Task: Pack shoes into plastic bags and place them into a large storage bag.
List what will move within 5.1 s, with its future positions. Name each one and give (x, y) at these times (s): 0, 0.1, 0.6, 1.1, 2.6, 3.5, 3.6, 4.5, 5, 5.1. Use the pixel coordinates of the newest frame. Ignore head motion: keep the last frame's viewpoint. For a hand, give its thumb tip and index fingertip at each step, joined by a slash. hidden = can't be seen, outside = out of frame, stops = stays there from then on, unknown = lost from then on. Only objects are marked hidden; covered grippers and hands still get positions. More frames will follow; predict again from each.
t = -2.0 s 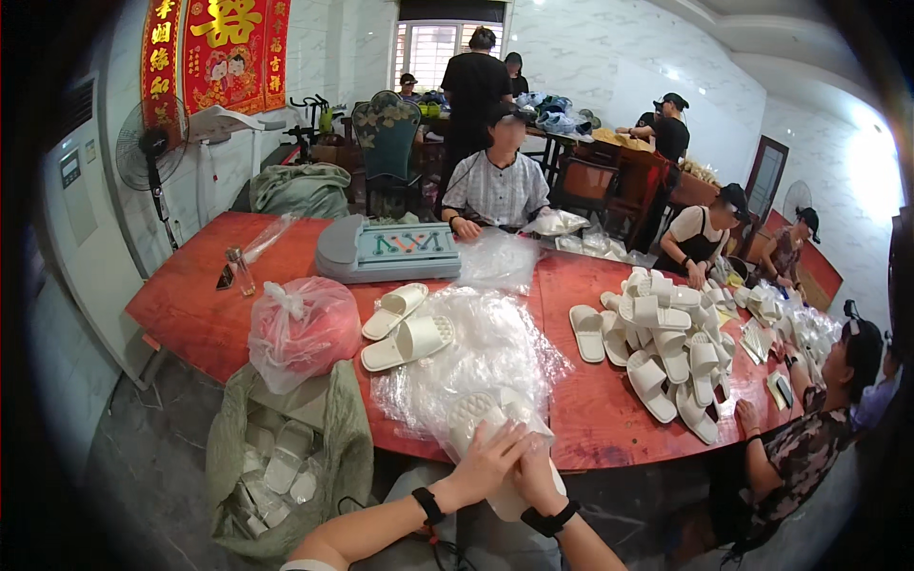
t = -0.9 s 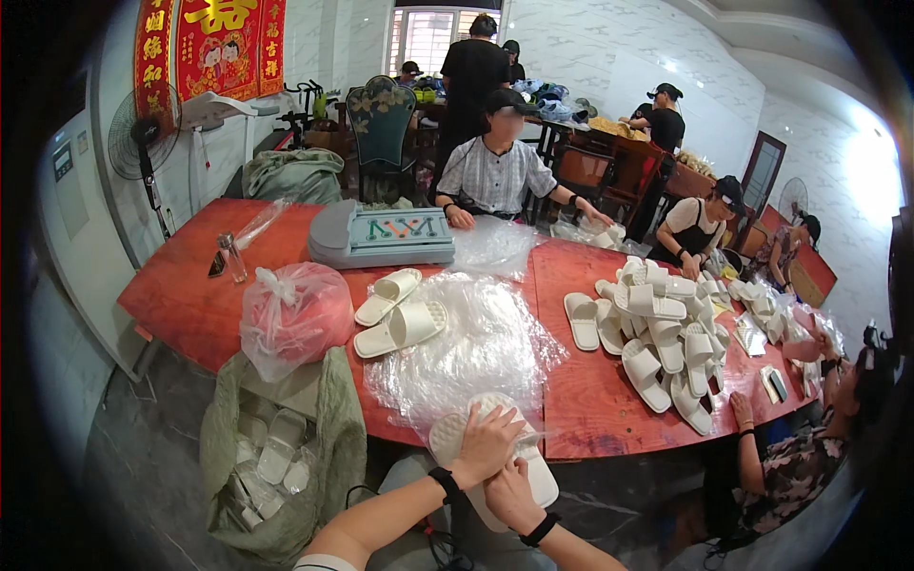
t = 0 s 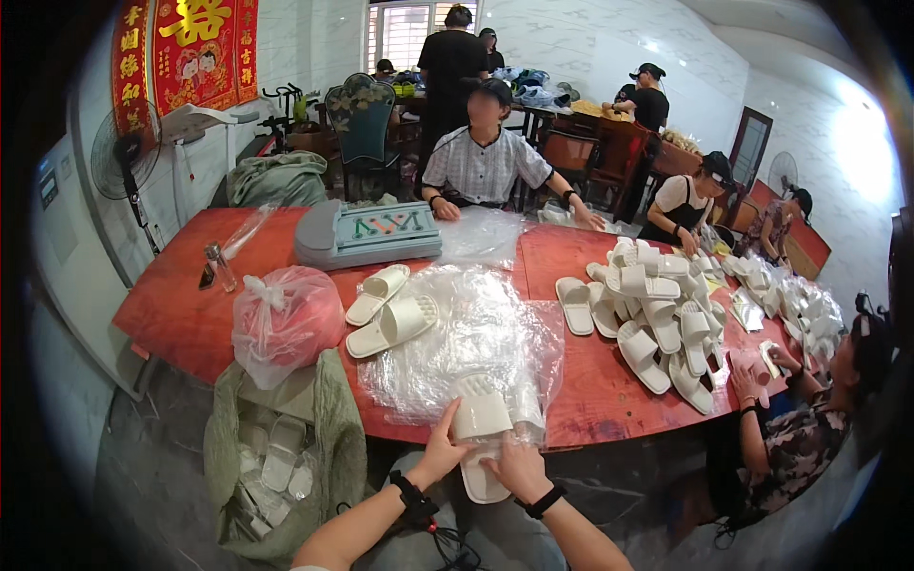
pair of white slippers: (493, 428) (489, 432) (483, 428) (487, 434) (489, 435) (481, 439) (480, 447) (475, 431) (475, 413) (476, 413)
clear plastic bag: (500, 397) (496, 400) (488, 402) (488, 406) (514, 400) (466, 419) (465, 424) (467, 406) (483, 401) (484, 402)
left hand: (476, 443)/(462, 400) (465, 440)/(451, 401) (445, 436)/(434, 405) (453, 439)/(433, 407) (452, 438)/(449, 422) (514, 432)/(520, 404) (514, 429)/(516, 409) (429, 406)/(423, 385) (460, 446)/(473, 434) (462, 448)/(472, 432)
right hand: (484, 462)/(508, 434) (486, 460)/(498, 428) (523, 458)/(520, 437) (518, 461)/(531, 443) (497, 447)/(491, 431) (472, 467)/(473, 446) (470, 472)/(470, 449) (480, 450)/(479, 436) (475, 417)/(481, 408) (475, 410)/(483, 403)

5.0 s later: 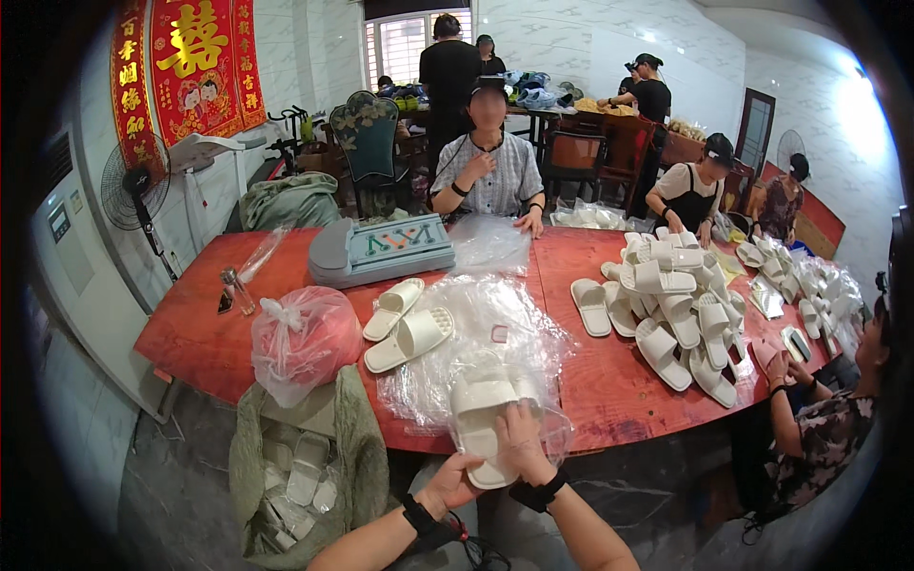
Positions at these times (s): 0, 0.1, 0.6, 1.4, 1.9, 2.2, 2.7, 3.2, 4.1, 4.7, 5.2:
pair of white slippers: (496, 421) (496, 421) (492, 421) (497, 418) (505, 403) (493, 412) (481, 410) (482, 398) (482, 402) (484, 408) (492, 421)
clear plastic bag: (503, 408) (503, 409) (498, 411) (497, 408) (509, 398) (498, 406) (481, 410) (482, 400) (482, 406) (487, 414) (492, 421)
left hand: (481, 455)/(493, 442) (482, 456)/(492, 440) (492, 449)/(450, 408) (453, 452)/(442, 424) (495, 461)/(494, 444) (485, 465)/(470, 443) (470, 465)/(450, 436) (471, 469)/(449, 439) (461, 449)/(463, 461) (444, 482)/(461, 452) (442, 496)/(483, 475)
right hand: (495, 425)/(501, 416) (495, 418)/(503, 411) (491, 435)/(500, 425) (496, 426)/(506, 420) (505, 412)/(516, 403) (482, 431)/(489, 406) (501, 484)/(484, 444) (501, 453)/(488, 433) (527, 460)/(538, 431) (559, 456)/(562, 440) (537, 450)/(516, 453)

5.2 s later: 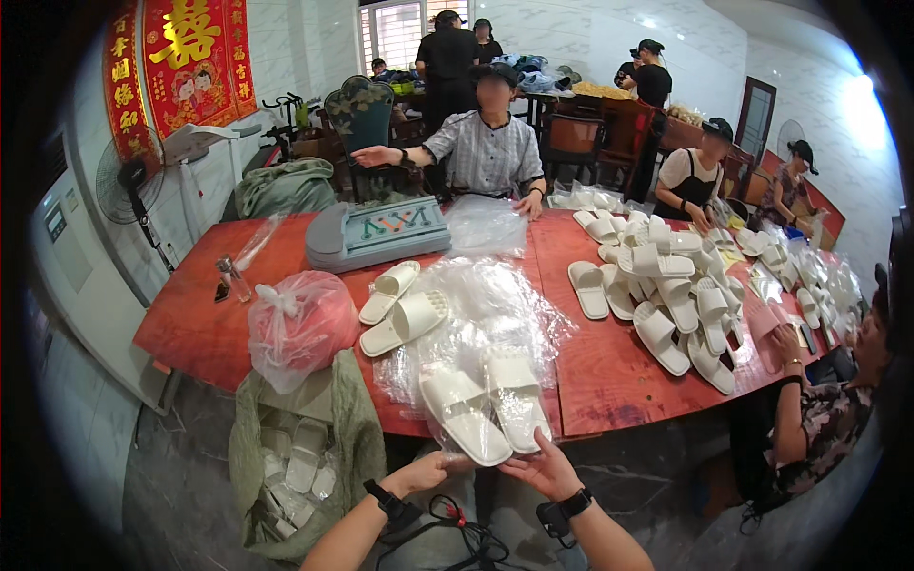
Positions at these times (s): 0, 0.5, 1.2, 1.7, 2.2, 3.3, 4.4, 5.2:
pair of white slippers: (488, 405) (495, 398) (352, 392) (290, 438) (292, 440) (265, 465) (300, 468) (299, 455)
clear plastic bag: (488, 405) (491, 397) (345, 395) (285, 441) (289, 443) (262, 470) (298, 471) (300, 458)
left hand: (439, 481)/(480, 460) (442, 477)/(443, 464) (363, 461)/(367, 443) (297, 461)/(307, 453) (304, 469)/(314, 461) (281, 495)/(272, 477) (315, 500)/(311, 483) (357, 440)/(351, 410)
right hand: (534, 435)/(513, 438) (527, 445)/(517, 435) (425, 468)/(413, 461) (412, 346)/(400, 306) (392, 485)/(352, 466) (383, 435)/(356, 409) (390, 480)/(365, 475) (515, 409)/(515, 396)

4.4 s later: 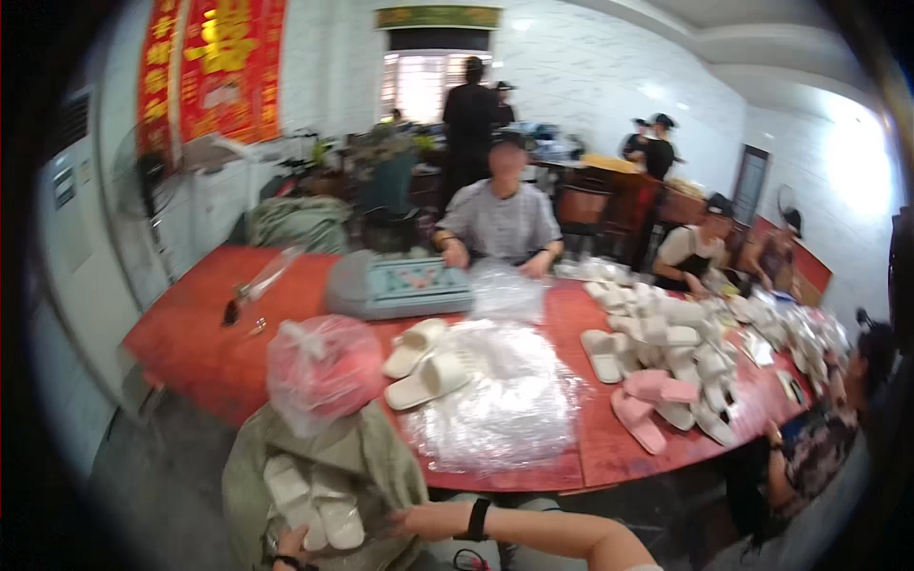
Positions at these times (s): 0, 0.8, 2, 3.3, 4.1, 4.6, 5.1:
pair of white slippers: (314, 501) (337, 493) stops
clear plastic bag: (314, 504) (337, 496) stops
pair of pink slippers: (650, 404) (650, 404) (661, 417) (627, 446) (637, 446) (633, 447) (650, 447)
left hand: (329, 534)/(325, 517) (402, 484)/(401, 455) unknown
right hand: (426, 524)/(400, 518) (554, 465)/(554, 453) (646, 437)/(648, 426) (613, 466)/(616, 451) (620, 465)/(618, 451) (616, 460)/(614, 449) (495, 357)/(500, 292)

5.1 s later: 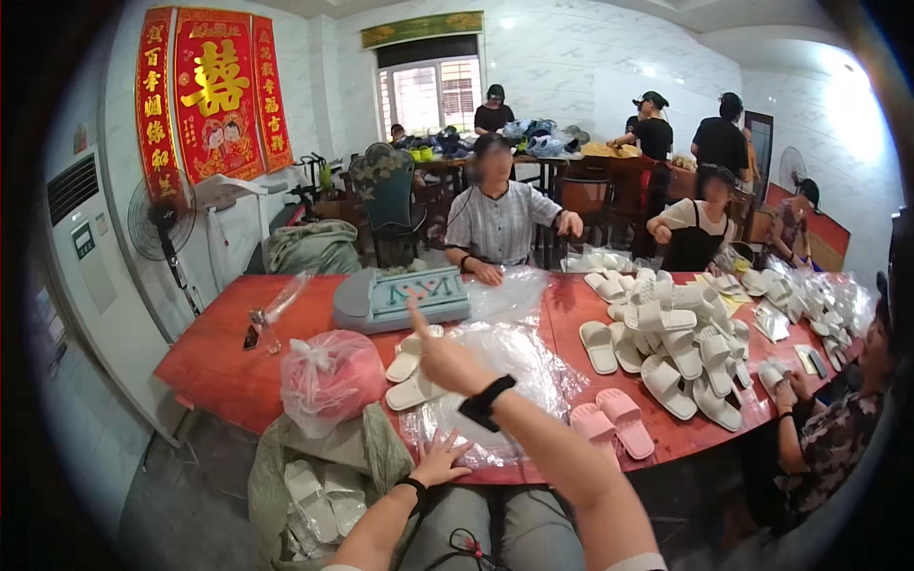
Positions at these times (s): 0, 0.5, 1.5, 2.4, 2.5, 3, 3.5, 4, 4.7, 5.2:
pair of pink slippers: (610, 428) (610, 428) (587, 426) (599, 453) (594, 462) (555, 481) (531, 490) (525, 483) (524, 476) (536, 480)
left hand: (468, 473)/(466, 445) (466, 475)/(466, 444) (451, 476)/(450, 449) (456, 468)/(457, 444) (460, 464)/(462, 443) (462, 459)/(465, 441) (456, 438)/(460, 434) (459, 441)/(458, 434) (473, 459)/(475, 449) (472, 472)/(476, 442)
right hand: (429, 360)/(422, 300) (755, 422)/(763, 415) (578, 441)/(581, 435) (609, 465)/(602, 445) (608, 475)/(601, 454) (573, 495)/(561, 478) (547, 507)/(533, 492) (532, 505)/(524, 489) (534, 496)/(529, 480) (546, 502)/(537, 483)

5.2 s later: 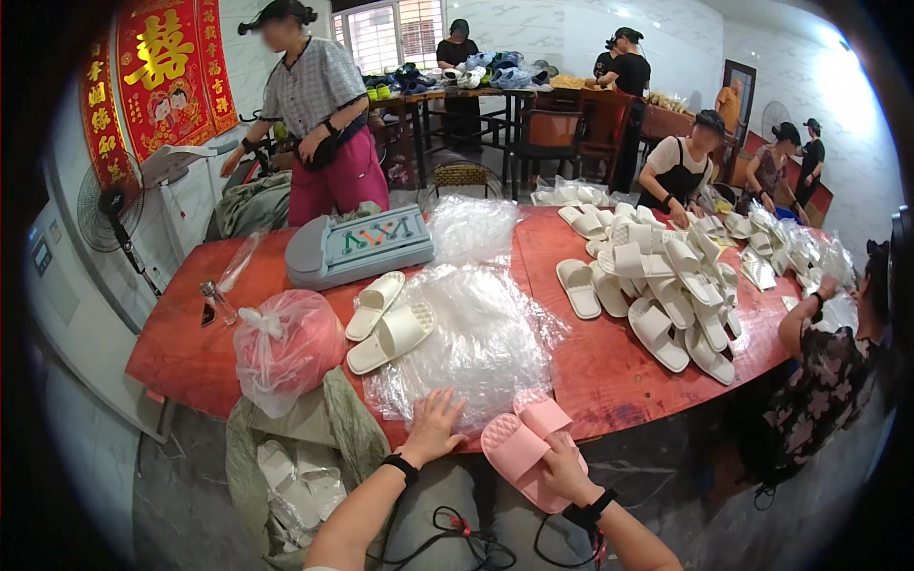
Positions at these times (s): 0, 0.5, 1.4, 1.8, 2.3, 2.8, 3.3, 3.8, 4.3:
left hand: (461, 435)/(463, 402) (451, 414)/(457, 400) (470, 436)/(473, 401) (475, 436)/(480, 404) unknown

